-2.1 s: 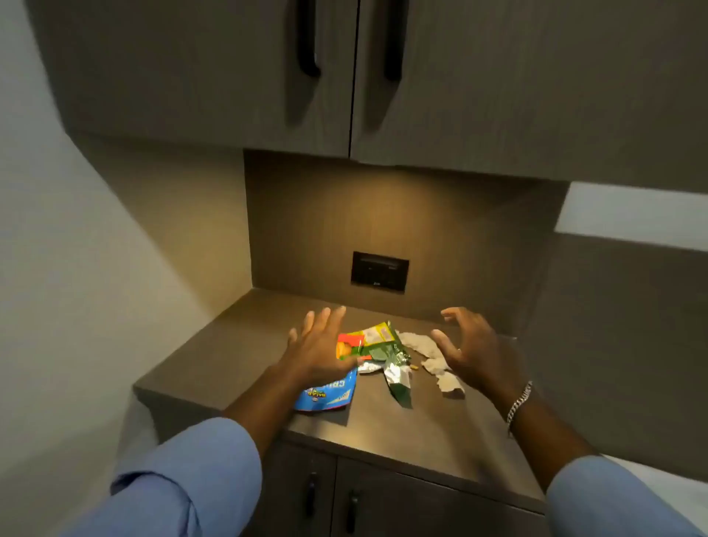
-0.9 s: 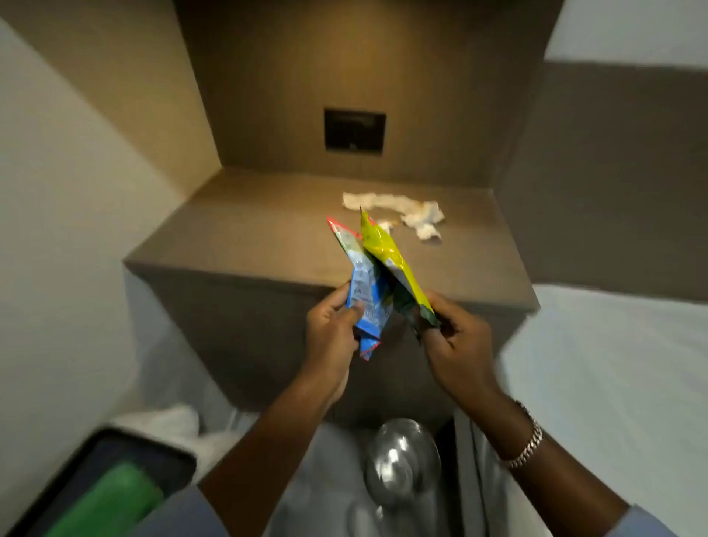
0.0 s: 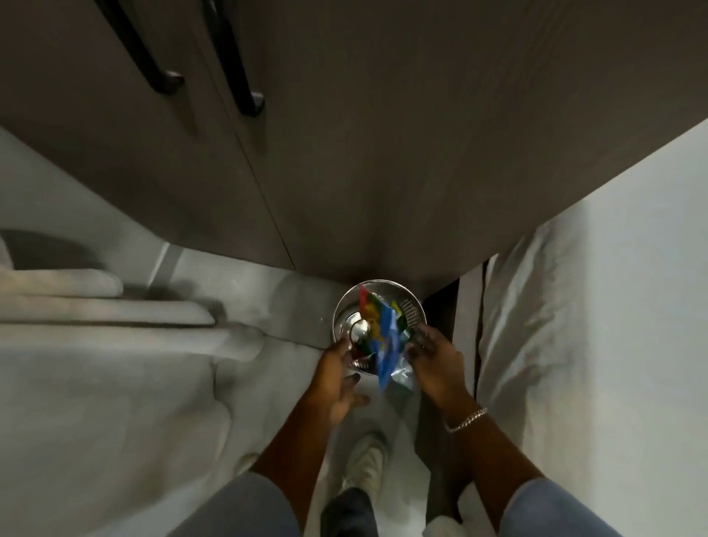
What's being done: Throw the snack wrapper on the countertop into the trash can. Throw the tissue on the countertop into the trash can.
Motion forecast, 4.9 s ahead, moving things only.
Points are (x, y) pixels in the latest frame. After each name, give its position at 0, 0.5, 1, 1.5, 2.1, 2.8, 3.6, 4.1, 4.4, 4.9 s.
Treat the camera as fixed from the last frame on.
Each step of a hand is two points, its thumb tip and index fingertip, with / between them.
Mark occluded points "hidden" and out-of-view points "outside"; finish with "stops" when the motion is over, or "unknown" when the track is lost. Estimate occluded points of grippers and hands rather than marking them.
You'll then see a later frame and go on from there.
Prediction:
green and yellow snack wrapper: (398, 321) (426, 448) hidden hidden hidden hidden hidden hidden hidden hidden
crumpled white tissue: hidden hidden outside outside outside outside outside (395, 295) (381, 319) (369, 318)
left hand: (351, 338)/(362, 341) (431, 102)/(441, 63) unknown
right hand: (408, 346)/(413, 329) (602, 203)/(614, 127) unknown

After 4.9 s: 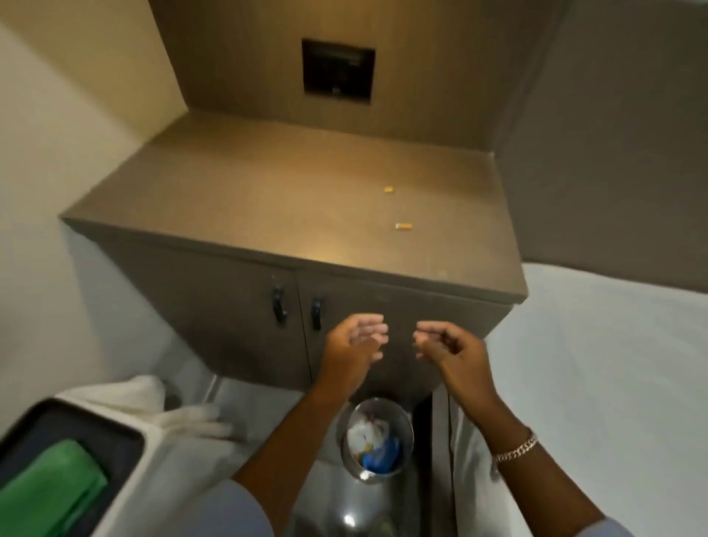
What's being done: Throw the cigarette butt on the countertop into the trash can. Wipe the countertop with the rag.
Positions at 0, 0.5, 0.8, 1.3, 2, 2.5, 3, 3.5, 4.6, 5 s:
long cigarette butt: (404, 226) (404, 231) (410, 228) (416, 366) hidden hidden hidden hidden hidden hidden
green rag: (50, 490) (50, 490) (50, 490) (50, 490) (50, 490) (55, 496) (340, 444) (403, 433) (441, 265) (435, 204)
metal mesh trash can: (376, 440) (376, 440) (376, 440) (376, 440) (376, 440) (376, 440) (376, 440) (378, 438) (375, 369) (342, 356)
left hand: (379, 339)/(386, 325) (389, 195)/(383, 188) (382, 195)/(388, 197) (391, 364)/(396, 362) (147, 469)/(154, 459) outside/(12, 529) (326, 453)/(332, 429) (358, 453)/(351, 438) (336, 374)/(328, 358) (296, 360)/(294, 343)
right hand: (420, 344)/(417, 330) (407, 233)/(413, 236) (418, 228)/(420, 234) (422, 372)/(423, 371) (253, 430)/(249, 425) (46, 483)/(47, 452) (324, 463)/(326, 414) (399, 449)/(399, 416) (443, 290)/(436, 242) (408, 214)/(416, 187)

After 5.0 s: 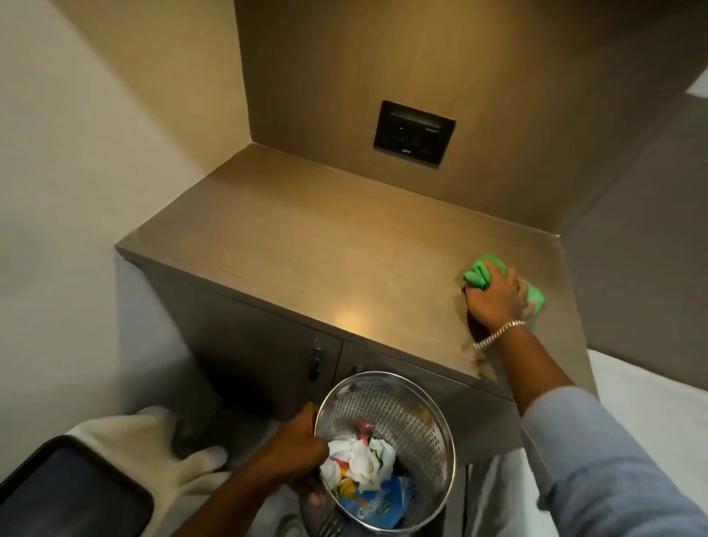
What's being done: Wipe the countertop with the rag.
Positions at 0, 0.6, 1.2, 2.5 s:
green rag: (498, 282) (279, 215) (408, 294) (398, 533)
metal mesh trash can: (385, 452) (329, 427) (366, 473) (390, 512)
left hand: (336, 450)/(333, 423) (261, 458)/(265, 427) (327, 502)/(312, 463) (368, 522)/(361, 530)
right hand: (472, 293)/(483, 264) (271, 228)/(258, 213) (426, 307)/(406, 303) outside/(402, 521)

